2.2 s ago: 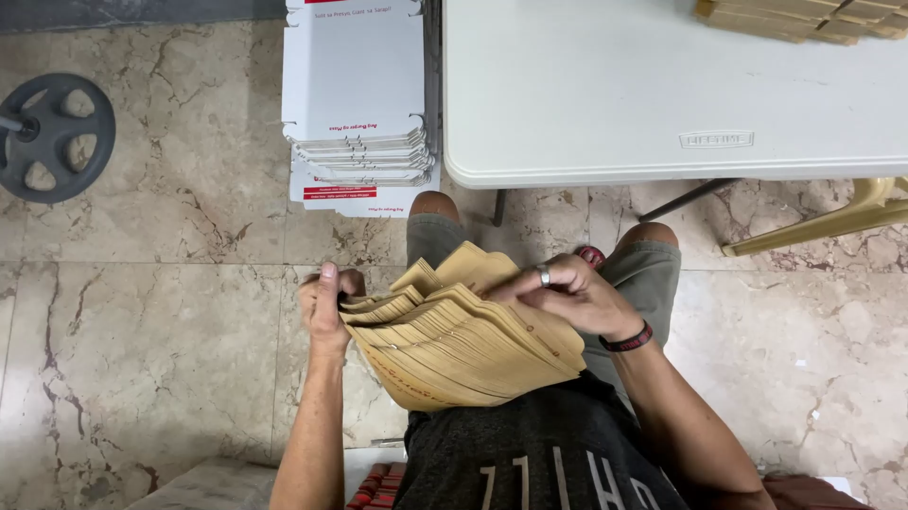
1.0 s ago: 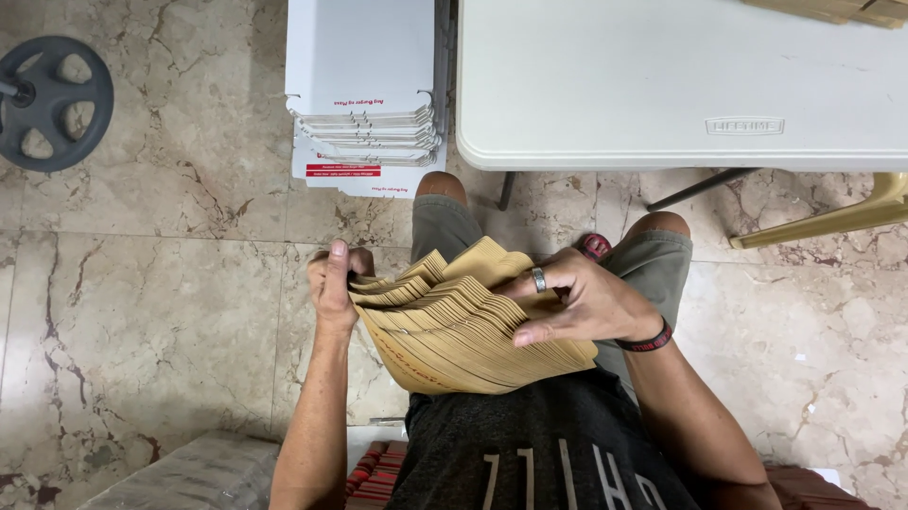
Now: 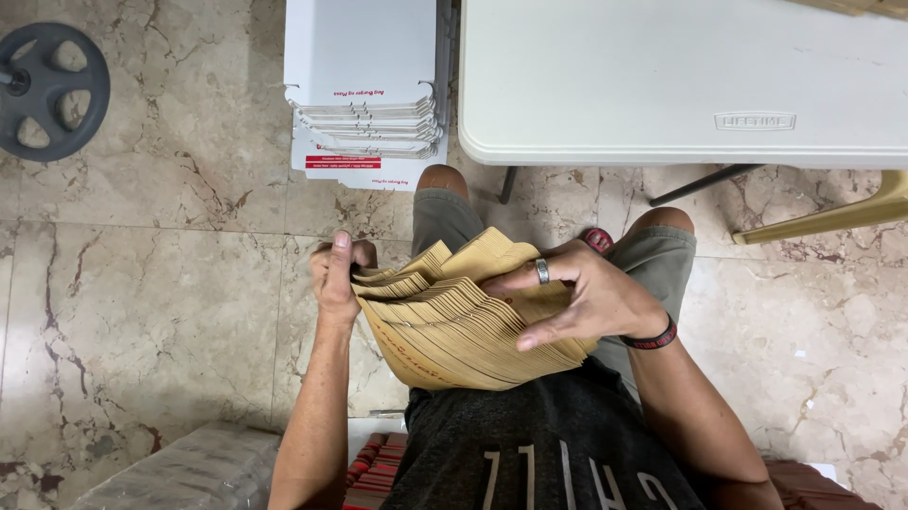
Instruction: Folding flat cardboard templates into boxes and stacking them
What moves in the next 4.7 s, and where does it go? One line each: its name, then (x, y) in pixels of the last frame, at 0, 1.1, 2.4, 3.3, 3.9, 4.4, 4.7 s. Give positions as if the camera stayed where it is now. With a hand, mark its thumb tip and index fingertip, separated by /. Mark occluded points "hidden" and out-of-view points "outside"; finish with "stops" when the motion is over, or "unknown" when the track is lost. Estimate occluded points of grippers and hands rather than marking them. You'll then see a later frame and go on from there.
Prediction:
left hand: (343, 235)/(365, 282) (348, 231)/(371, 276) (354, 230)/(375, 275) stops
right hand: (519, 349)/(487, 293) (504, 334)/(478, 281) (510, 295)/(479, 274) (500, 334)/(480, 274) (496, 351)/(468, 270) (490, 342)/(466, 272) (490, 333)/(466, 272)

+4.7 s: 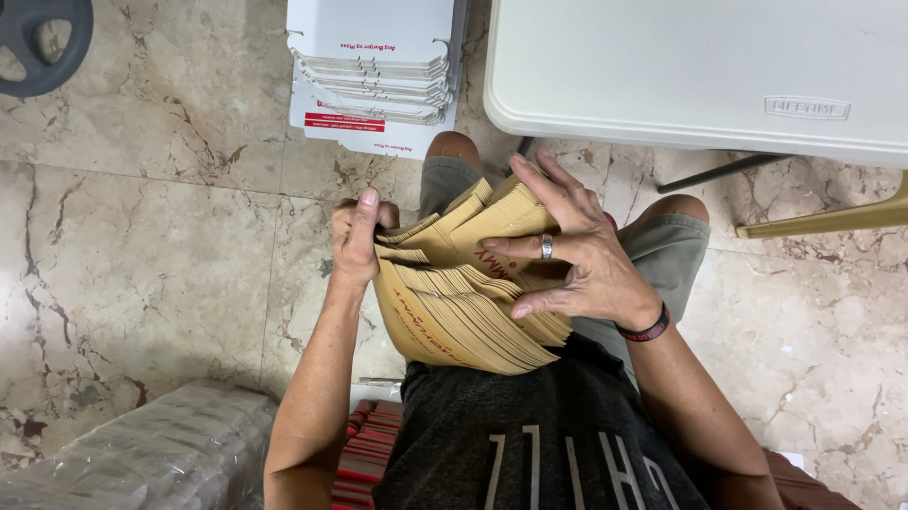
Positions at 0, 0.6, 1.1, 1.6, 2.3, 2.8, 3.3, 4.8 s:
fanned bundle of brown cardboard templates: (475, 280) (472, 278) (470, 279) (469, 275) (470, 277) (473, 267) (470, 261) (464, 259)
left hand: (371, 193)/(374, 243) (374, 187)/(382, 237) (371, 190)/(373, 243) (374, 188)/(385, 234) (374, 189)/(379, 239) (379, 178)/(387, 228) (375, 172)/(391, 211) (369, 165)/(389, 216)
right hand: (509, 315)/(487, 248) (497, 329)/(481, 245) (502, 312)/(480, 247) (502, 324)/(478, 249) (497, 316)/(479, 247) (497, 316)/(472, 236) (485, 294)/(463, 231) (467, 288)/(459, 240)

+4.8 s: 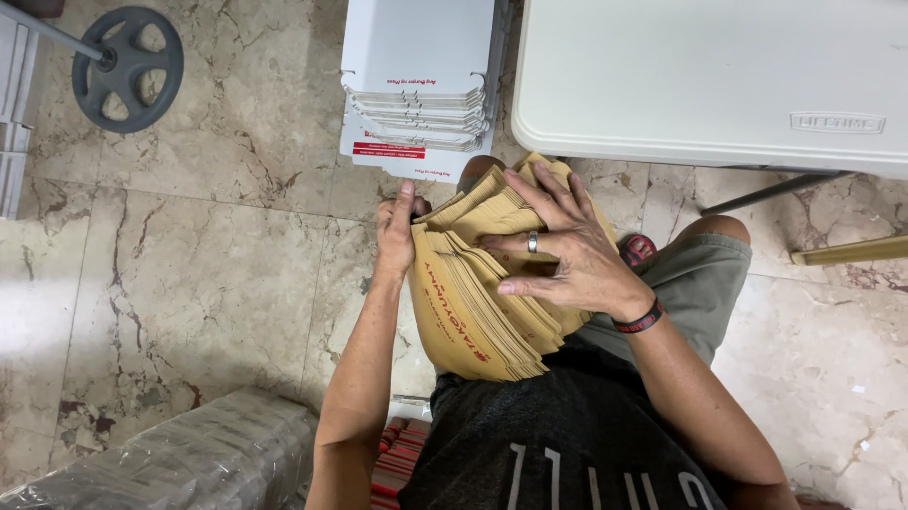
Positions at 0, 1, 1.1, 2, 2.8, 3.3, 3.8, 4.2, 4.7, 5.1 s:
left hand: (409, 183)/(426, 230) (410, 184)/(425, 230) (409, 183)/(425, 229) (386, 203)/(406, 250) (388, 204)/(409, 249) (393, 202)/(414, 247) (399, 201)/(398, 246) (400, 201)/(398, 246) (398, 201)/(397, 247) (402, 199)/(405, 243)
right hand: (494, 294)/(488, 249) (501, 262)/(515, 263) (501, 262)/(515, 253) (477, 332)/(463, 261) (481, 323)/(467, 258) (498, 283)/(474, 232) (470, 338)/(456, 261) (476, 332)/(457, 263) (491, 279)/(468, 232) (463, 341)/(451, 261)

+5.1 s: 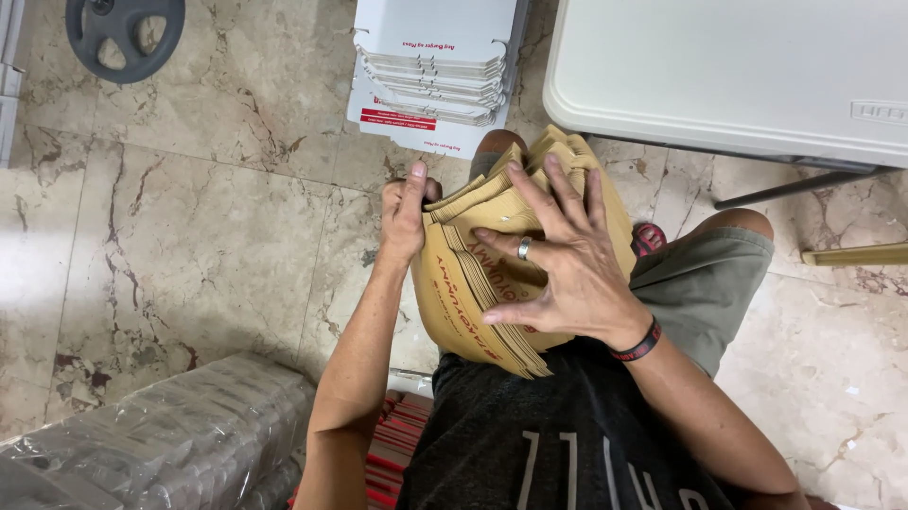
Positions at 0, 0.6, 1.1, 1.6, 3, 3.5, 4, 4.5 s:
fanned bundle of brown cardboard templates: (511, 251) (510, 249) (511, 248) (511, 251) (506, 248) (509, 252) (540, 259) (576, 258)
left hand: (420, 169)/(420, 216) (418, 171)/(423, 217) (421, 170)/(421, 218) (419, 171)/(417, 220) (422, 167)/(415, 220) (423, 170)/(417, 220) (434, 167)/(448, 222) (480, 158)/(475, 220)
right hand: (480, 323)/(472, 238) (485, 311)/(473, 239) (496, 282)/(478, 240) (485, 315)/(475, 242) (480, 321)/(468, 244) (484, 321)/(472, 245) (577, 301)/(650, 223) (682, 241)/(676, 189)

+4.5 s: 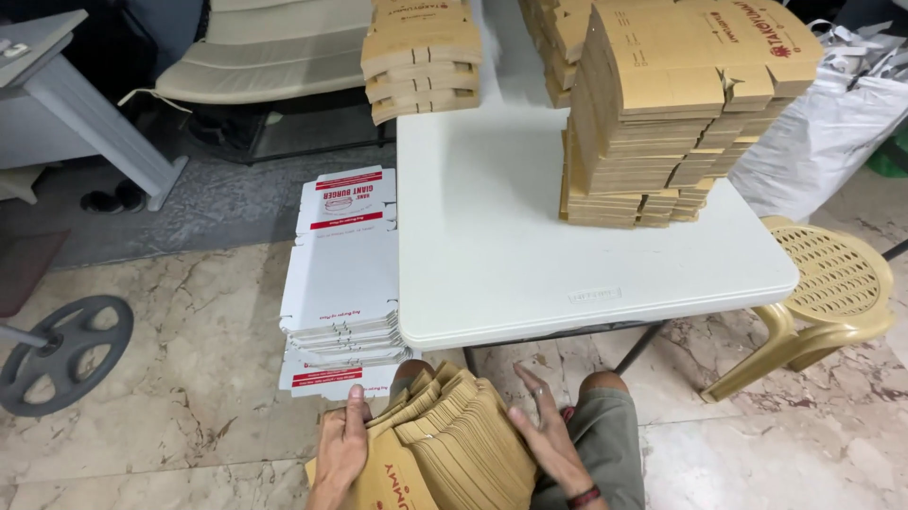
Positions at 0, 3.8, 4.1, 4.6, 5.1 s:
fanned bundle of brown cardboard templates: (433, 446) (463, 282) stops
single brown cardboard template: hidden hidden (490, 183) (468, 243) (454, 229)
left hand: (355, 391)/(362, 443) outside (380, 200)/(417, 173) (376, 234)/(421, 233) (693, 110)/(686, 65)
right hand: (511, 410)/(508, 374) (585, 438)/(570, 441) (589, 444)/(572, 446) (577, 449)/(574, 444) (729, 92)/(733, 71)

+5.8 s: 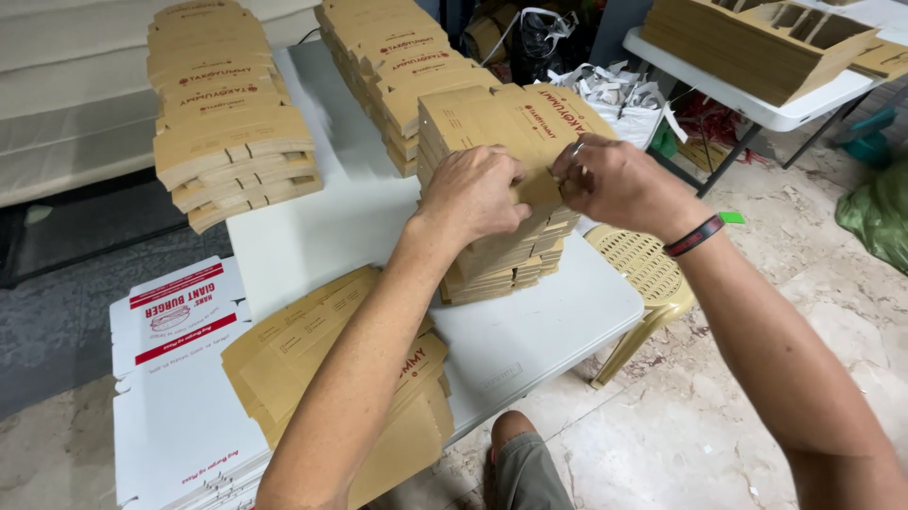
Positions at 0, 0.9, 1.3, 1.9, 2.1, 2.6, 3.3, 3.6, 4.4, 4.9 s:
batch of brown Takoyummy templates: (514, 142) (514, 142) (514, 142) (514, 142) (514, 142) (514, 142) (521, 143) (520, 123) outside outside
left hand: (522, 211)/(512, 199) (544, 197)/(516, 196) (551, 158)/(499, 183) (555, 206)/(505, 188) (562, 210)/(502, 200) (502, 142)/(489, 118) (500, 170)/(465, 176) (494, 168)/(463, 181) outside outside
right hand: (561, 206)/(574, 187) (565, 178)/(555, 173) (559, 169)/(576, 181) (613, 118)/(610, 133) (635, 137)/(634, 140) (593, 63)/(590, 95) (560, 117)/(593, 91) (549, 64)/(556, 90) outside outside

